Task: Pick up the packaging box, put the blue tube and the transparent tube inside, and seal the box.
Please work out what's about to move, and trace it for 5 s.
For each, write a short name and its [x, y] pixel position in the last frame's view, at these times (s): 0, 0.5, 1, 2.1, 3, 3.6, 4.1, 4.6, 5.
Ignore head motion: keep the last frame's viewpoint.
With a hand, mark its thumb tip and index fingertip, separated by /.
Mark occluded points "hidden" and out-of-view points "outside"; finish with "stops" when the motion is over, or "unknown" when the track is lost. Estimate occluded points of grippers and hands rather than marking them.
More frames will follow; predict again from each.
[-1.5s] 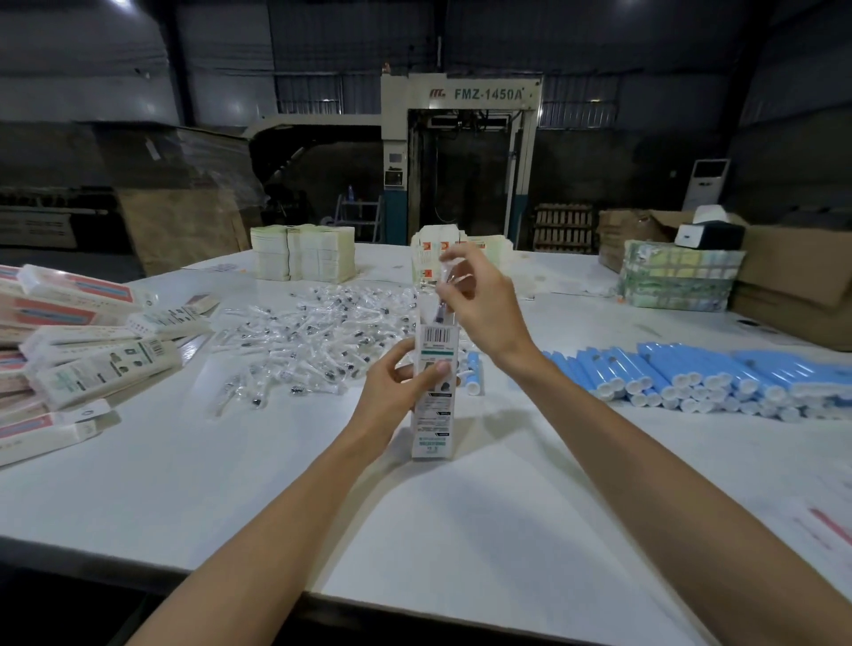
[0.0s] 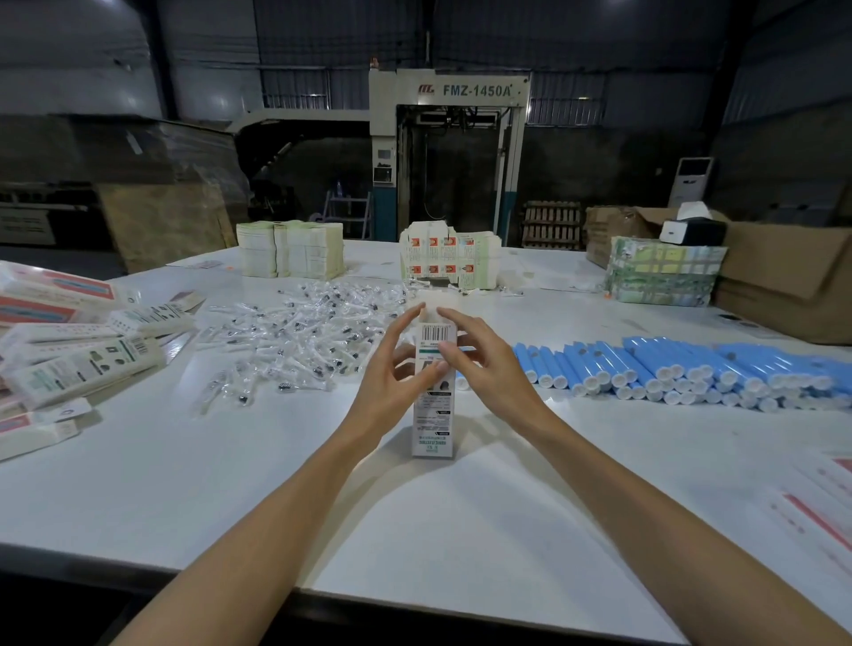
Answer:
white printed packaging box: [434, 389] [446, 415] [451, 421] [454, 423] [458, 435] [458, 424] [459, 430] stops
left hand: [448, 356]/[422, 301] [460, 375]/[447, 340] [470, 383]/[458, 344] [473, 386]/[451, 345] [479, 403]/[464, 353] [472, 386]/[450, 335] [476, 392]/[454, 345] [476, 392]/[456, 341] [474, 390]/[457, 350]
right hand: [443, 340]/[440, 306] [457, 355]/[448, 349] [481, 339]/[474, 335] [477, 345]/[472, 346] [479, 359]/[477, 359] [475, 352]/[466, 345] [474, 348]/[469, 351] [477, 355]/[469, 350] [474, 357]/[466, 350]

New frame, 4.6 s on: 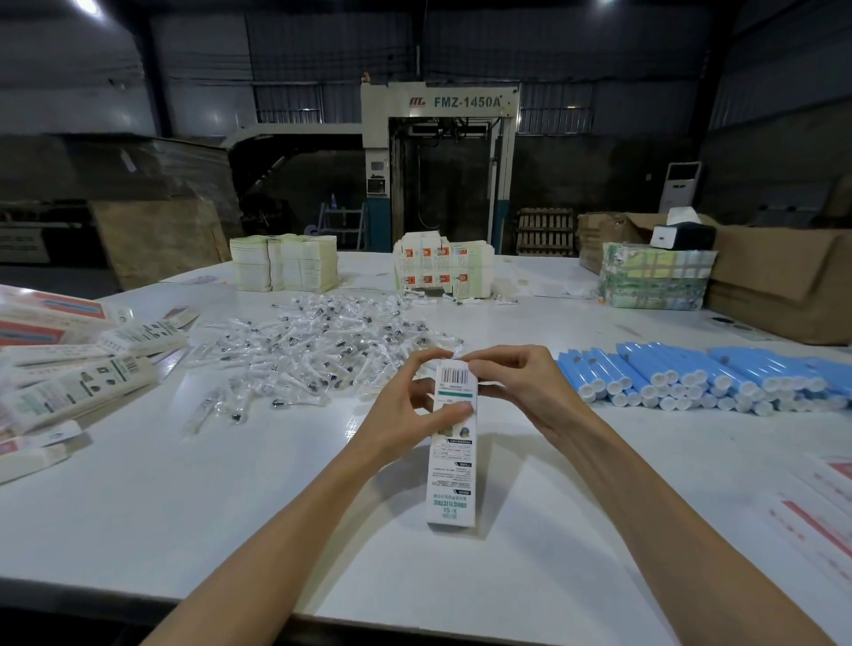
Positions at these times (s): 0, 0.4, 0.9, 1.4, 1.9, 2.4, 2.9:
white printed packaging box: [453, 445] [453, 446] [450, 439] [450, 439] [457, 421] [555, 449] outside
left hand: [470, 404]/[449, 353] [468, 402]/[450, 363] [465, 395]/[441, 352] [462, 393]/[443, 365] [461, 382]/[439, 350] [524, 419]/[499, 369] [497, 454]/[514, 439]
right hand: [470, 367]/[462, 362] [467, 369]/[459, 362] [462, 367]/[457, 356] [462, 368]/[453, 361] [468, 356]/[443, 365] [545, 393]/[526, 418] [829, 422]/outside

